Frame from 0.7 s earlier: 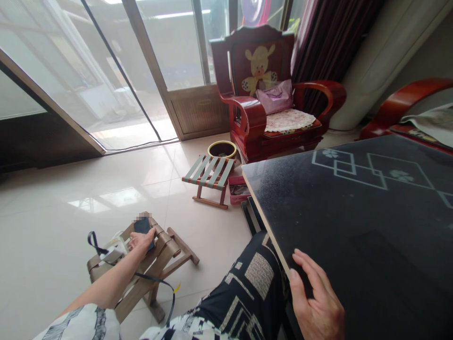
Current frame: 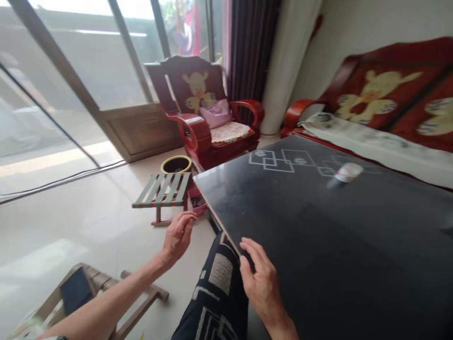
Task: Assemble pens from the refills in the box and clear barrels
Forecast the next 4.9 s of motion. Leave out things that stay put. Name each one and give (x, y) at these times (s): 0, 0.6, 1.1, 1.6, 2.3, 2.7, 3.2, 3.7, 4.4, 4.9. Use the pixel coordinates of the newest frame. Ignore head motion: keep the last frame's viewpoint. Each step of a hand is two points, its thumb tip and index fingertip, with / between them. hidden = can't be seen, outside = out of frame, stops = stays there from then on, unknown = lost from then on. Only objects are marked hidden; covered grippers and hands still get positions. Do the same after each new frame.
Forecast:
clear pen barrel: hidden hidden hidden outside (370, 249) (372, 247) (370, 246) stops
left hand: (191, 222)/(196, 222) (412, 281)/(401, 284) (394, 276)/(398, 281) outside/(440, 247) (413, 271)/(408, 265) (413, 272)/(406, 268) (412, 270)/(403, 267) stops

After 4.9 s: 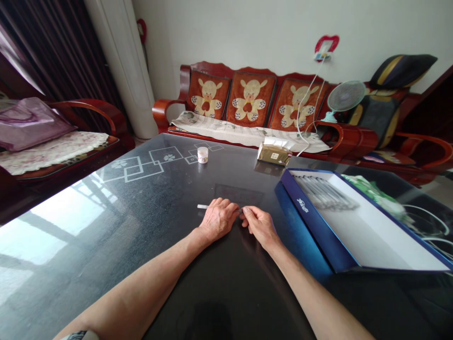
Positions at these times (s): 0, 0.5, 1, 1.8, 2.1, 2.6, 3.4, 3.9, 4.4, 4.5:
clear pen barrel: (219, 209) (218, 211) (216, 210) (210, 208) (213, 208) (214, 206) (231, 187) (222, 183) (231, 193) (231, 194)
thin pen refill: hidden hidden hidden (247, 208) (245, 211) (285, 217) (286, 221) stops
left hand: (238, 212)/(237, 210) (238, 210)/(235, 212) (236, 209)/(235, 209) (234, 208)/(233, 209) (237, 210)/(236, 207) (230, 205)/(233, 201) (228, 197)/(227, 194) (222, 185)/(226, 180) (233, 195)/(233, 193) (235, 196)/(235, 194)
right hand: (244, 208)/(241, 210) (246, 212)/(243, 211) (244, 215)/(240, 215) (253, 208)/(254, 197) (249, 212)/(243, 210) (288, 219)/(289, 219) (246, 195)/(246, 194) (242, 214)/(237, 213) (245, 196)/(245, 192) (246, 192)/(246, 192)

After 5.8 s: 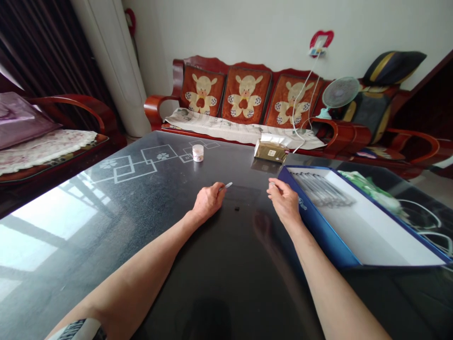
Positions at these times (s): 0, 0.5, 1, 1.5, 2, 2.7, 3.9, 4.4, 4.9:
clear pen barrel: (217, 193) (209, 192) (216, 195) (183, 192) stops
clear pen barrel: hidden hidden hidden hidden hidden (286, 168) (222, 202) stops
clear pen cap: hidden (263, 203) (246, 204) (247, 205) (246, 204) (246, 204) hidden hidden hidden
left hand: (226, 190)/(226, 189) (217, 189)/(216, 189) (224, 192)/(224, 191) (192, 185)/(190, 189) (195, 180)/(190, 172) (226, 188)/(226, 185) (243, 207)/(242, 202) (242, 206)/(240, 204) (242, 207)/(240, 205)
right hand: (271, 185)/(271, 180) (266, 205)/(261, 202) (250, 204)/(244, 198) (253, 202)/(248, 198) (310, 183)/(305, 181) (285, 171)/(285, 169) (249, 202)/(245, 206) (249, 203)/(246, 203) (249, 203)/(245, 207)

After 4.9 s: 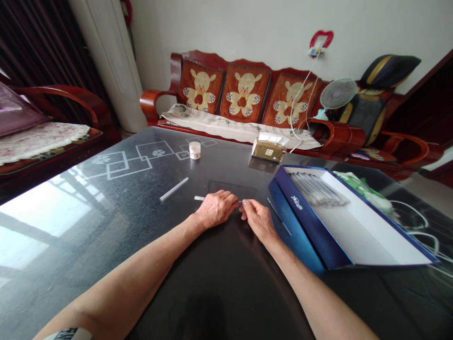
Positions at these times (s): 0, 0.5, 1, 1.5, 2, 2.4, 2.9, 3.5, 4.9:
left hand: (237, 205)/(235, 204) (238, 206)/(235, 204) (237, 205)/(234, 204) (238, 205)/(234, 203) (236, 204)/(235, 203) (233, 202)/(234, 200) (236, 205)/(235, 204) (237, 205)/(234, 203) (231, 199)/(236, 194)
right hand: (245, 201)/(241, 205) (243, 202)/(240, 205) (242, 204)/(240, 203) (242, 204)/(242, 199) (242, 204)/(240, 203) (240, 208)/(238, 206) (241, 207)/(238, 206) (241, 207)/(237, 202) (253, 207)/(246, 201)

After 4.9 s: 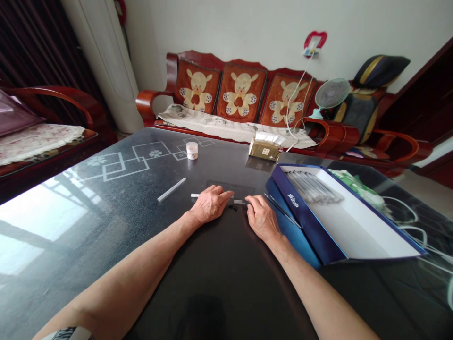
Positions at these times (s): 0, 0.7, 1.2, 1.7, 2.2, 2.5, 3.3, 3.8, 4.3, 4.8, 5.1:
clear pen barrel: (212, 196) (229, 189) (236, 197) (233, 202) (233, 207) (217, 196) (181, 188) (179, 187) (172, 192) (176, 189) (176, 189)
clear pen cap: hidden hidden hidden hidden hidden (254, 193) (242, 211) stops
left hand: (229, 198)/(233, 193) (225, 173)/(220, 173) (232, 199)/(234, 201) (240, 200)/(236, 205) (242, 203)/(238, 209) (224, 191)/(221, 194) (189, 184)/(185, 179) (181, 183)/(184, 178) (190, 180)/(189, 172) (199, 183)/(202, 178) (201, 183)/(205, 177)
right hand: (250, 206)/(244, 199) (247, 191)/(238, 195) (256, 191)/(258, 189) (251, 191)/(245, 193) (256, 189)/(253, 191) (254, 196)/(252, 193) (244, 211)/(240, 211) (243, 212)/(237, 209) (293, 178)/(286, 172) (301, 191)/(300, 191) (302, 178)/(302, 178)

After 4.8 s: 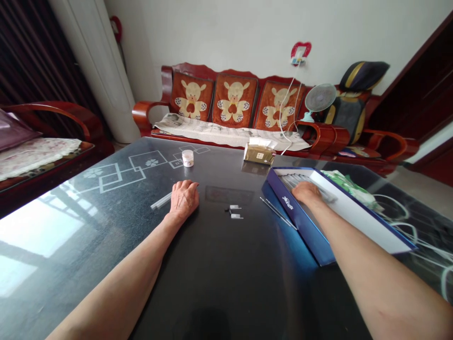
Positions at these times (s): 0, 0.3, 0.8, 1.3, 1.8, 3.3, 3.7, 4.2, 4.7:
clear pen barrel: hidden (294, 174) (224, 216) (213, 207) stops
left hand: (195, 190)/(198, 186) (197, 190)/(201, 184) (226, 188)/(228, 195) (234, 210)/(236, 205) (234, 211)/(232, 210) (232, 212)/(230, 211) (232, 212)/(230, 212) (230, 208)/(228, 206) (231, 211)/(231, 208)
right hand: (295, 193)/(295, 193) (295, 180)/(295, 180) (222, 217)/(223, 214) (243, 203)/(238, 207) (238, 205)/(237, 210) (238, 206)/(236, 213) (239, 206)/(236, 212) (242, 208)/(240, 206) (239, 210)/(234, 208)

